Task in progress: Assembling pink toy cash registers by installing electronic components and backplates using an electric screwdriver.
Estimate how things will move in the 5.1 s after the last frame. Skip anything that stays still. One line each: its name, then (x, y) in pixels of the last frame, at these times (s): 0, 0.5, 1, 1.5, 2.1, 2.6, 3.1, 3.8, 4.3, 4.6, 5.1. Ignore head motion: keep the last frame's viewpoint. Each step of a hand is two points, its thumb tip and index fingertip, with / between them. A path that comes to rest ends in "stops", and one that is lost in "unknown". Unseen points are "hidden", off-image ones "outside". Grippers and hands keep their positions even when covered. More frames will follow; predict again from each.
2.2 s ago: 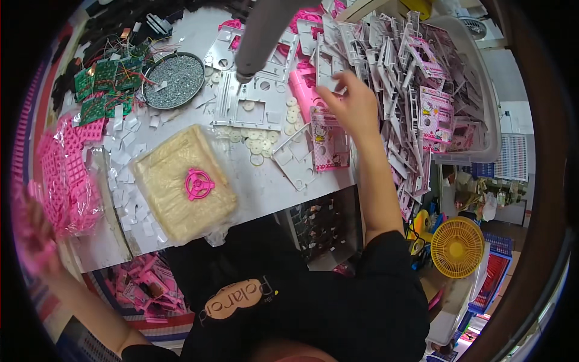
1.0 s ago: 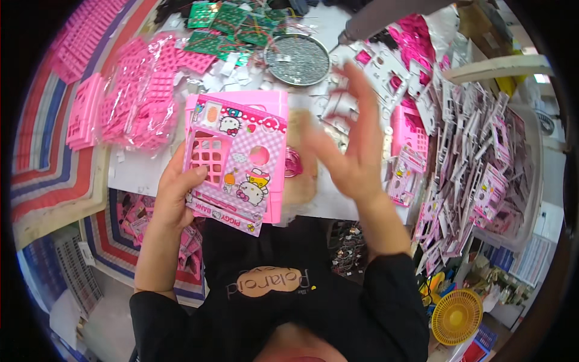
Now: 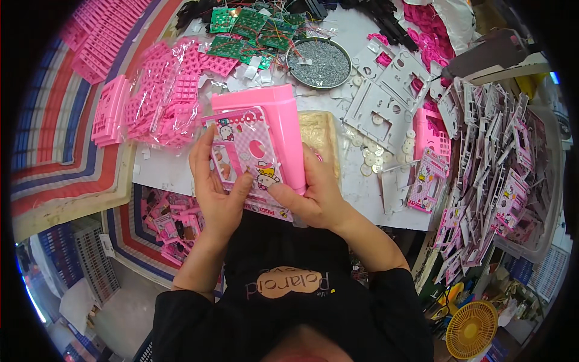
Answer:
pink plastic housing panel: (261, 143) (257, 150) (249, 158) (254, 156) (261, 137) (259, 135) (254, 125) (262, 132) (280, 142) (296, 164) (293, 155)
Hello Kitty printed faceplate: (246, 161) (246, 163) (241, 172) (250, 169) (245, 146) (244, 144) (250, 140) (258, 150) hidden hidden hidden
left hand: (253, 172)/(210, 127) (249, 175)/(210, 128) (192, 134)/(202, 122) (192, 124)/(197, 113) (271, 185)/(218, 118) (276, 185)/(212, 120) (198, 142)/(219, 146) (191, 113)/(211, 116) (223, 161)/(219, 127) (256, 207)/(266, 193) (293, 206)/(301, 174)
right hand: (271, 192)/(272, 142) (270, 210)/(266, 146) (275, 217)/(267, 150) (289, 221)/(278, 156) (271, 215)/(270, 157) (273, 206)/(277, 151) (296, 185)/(293, 146) (305, 183)/(296, 153) (318, 155)/(319, 131) (335, 197)/(325, 176) (333, 191)/(329, 166)

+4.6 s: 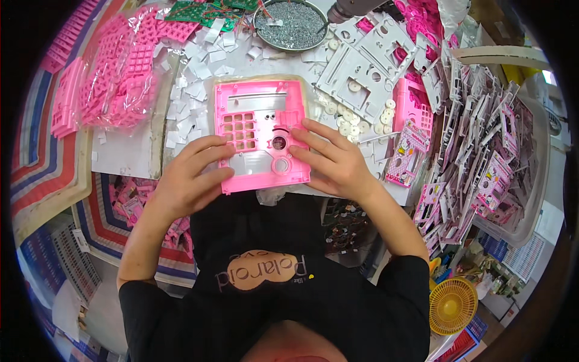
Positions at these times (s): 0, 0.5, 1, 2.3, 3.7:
gray electric screwdriver: (360, 5) (360, 5) (360, 5) (360, 5) (394, 2)
left hand: (219, 185)/(228, 169) (260, 182)/(267, 146) (262, 179)/(266, 145) (253, 158)/(259, 138) (311, 37)/(301, 38)
right hand: (306, 171)/(295, 148) (304, 164)/(300, 137) (330, 113)/(339, 107) (283, 134)/(290, 131) outside

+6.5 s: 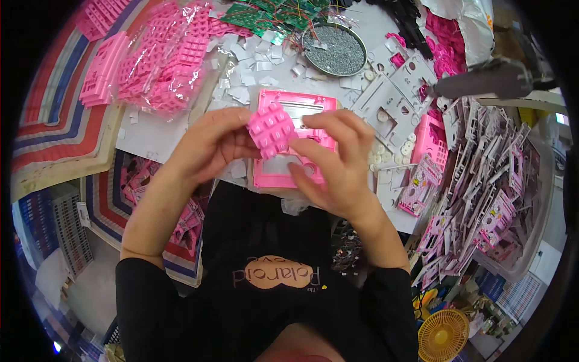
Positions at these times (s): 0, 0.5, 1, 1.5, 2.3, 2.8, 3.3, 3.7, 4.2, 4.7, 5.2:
pink keypad button grid: (271, 130) (277, 162) (276, 135) (274, 136) (267, 138) (267, 138) (267, 138) (267, 138) (267, 138) hidden hidden
brown-backed circuit board with wires: hidden hidden hidden hidden (155, 11) (168, 98) (172, 126) (237, 185) (293, 166) (281, 136) (281, 135)
left hand: (238, 107)/(260, 117) (231, 174)/(241, 164) (254, 166)/(261, 153) (228, 23)/(225, 18) (122, 20)/(132, 21) (151, 106)/(171, 88) (149, 136)/(171, 101) (223, 196)/(235, 182) (270, 216)/(271, 173) (266, 226)/(269, 174) (259, 170)/(258, 148)
right hand: (307, 164)/(301, 145) (289, 160)/(291, 150) (284, 153)/(292, 116) (262, 199)/(269, 132) (281, 129)/(282, 104) (257, 125)/(250, 113) (236, 136)/(225, 137) (356, 247)/(358, 207) (295, 170)/(283, 145) (278, 134)/(275, 115) (277, 132)/(278, 106)

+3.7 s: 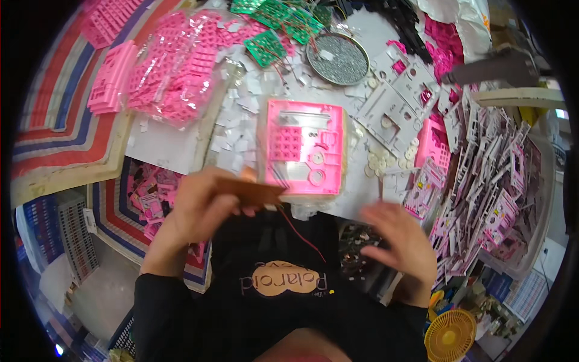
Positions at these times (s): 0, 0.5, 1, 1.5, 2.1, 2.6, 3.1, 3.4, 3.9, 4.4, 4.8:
gray electric screwdriver: (493, 70) (493, 70) (493, 70) (493, 70) (493, 70) (493, 70) (493, 70) (430, 93) (431, 181) (425, 106) (385, 106)
brown-backed circuit board with wires: (251, 191) (304, 172) (290, 143) stops
left hand: (237, 201)/(249, 188) (281, 221)/(282, 180) (278, 231)/(281, 181) (271, 177)/(270, 155) (276, 191)/(284, 154) (341, 68)/(339, 67) (347, 72)/(339, 67) (308, 168)/(308, 158) (297, 187)/(294, 176) (280, 160)/(274, 161) (283, 172)/(282, 170)
right hand: (364, 251)/(366, 212) (306, 177)/(294, 153) (289, 141)/(285, 123) (287, 139)/(288, 115) (293, 176)/(290, 147) (294, 179)/(290, 147) (499, 121)/(509, 88) (412, 112)/(380, 85) (429, 226)/(397, 180) (343, 112)/(344, 95) (314, 106)/(319, 102)

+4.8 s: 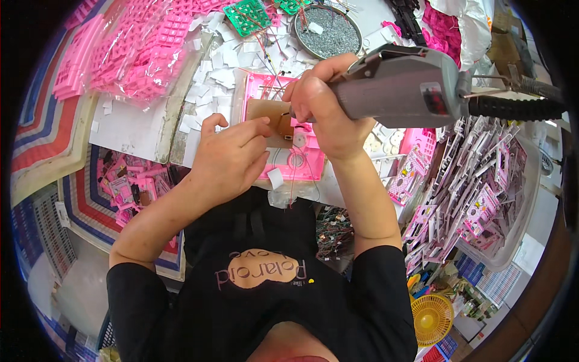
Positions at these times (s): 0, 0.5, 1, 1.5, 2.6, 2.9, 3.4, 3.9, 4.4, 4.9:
gray electric screwdriver: (385, 91) (426, 129) (415, 130) (375, 145) (399, 146) (385, 100) (337, 77) (469, 20) stops
left hand: (260, 155)/(259, 153) (269, 142)/(270, 137) (311, 45)/(308, 41) (325, 35)/(318, 35) (257, 151)/(252, 146) (256, 158)/(256, 141) (266, 183)/(264, 166) (249, 144)/(250, 142) (254, 156)/(259, 150) (257, 160)/(257, 155)
right hand: (304, 83)/(309, 78) (362, 119)/(345, 97) (337, 131)/(338, 105) (277, 149)/(291, 133) (313, 168)/(315, 128) (280, 99)/(285, 87) (230, 91)/(243, 86) (285, 131)/(296, 99) (270, 154)/(274, 151) (271, 155)/(276, 151)

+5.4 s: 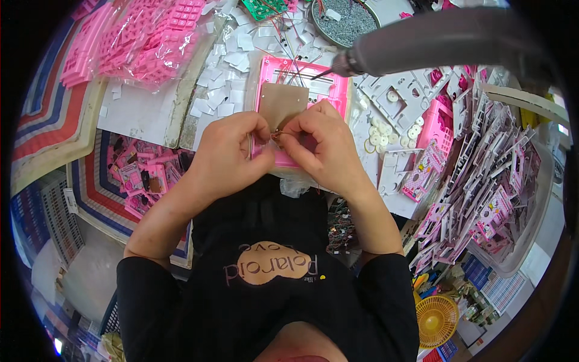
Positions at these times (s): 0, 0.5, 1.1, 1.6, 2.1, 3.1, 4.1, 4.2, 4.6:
left hand: (265, 147)/(260, 138) (266, 141)/(264, 136) (272, 140)/(274, 137) (271, 137)/(275, 126) (271, 136)/(279, 126) (246, 114)/(235, 126) (266, 125)/(275, 142) (280, 133)/(286, 143) (304, 145)/(295, 149)
right hand: (286, 140)/(290, 138) (286, 142)/(290, 137) (288, 149)/(292, 139) (286, 159)/(282, 146) (287, 156)/(281, 144) (287, 162)/(279, 137) (295, 165)/(297, 146) (294, 160)/(300, 141) (310, 150)/(311, 142)

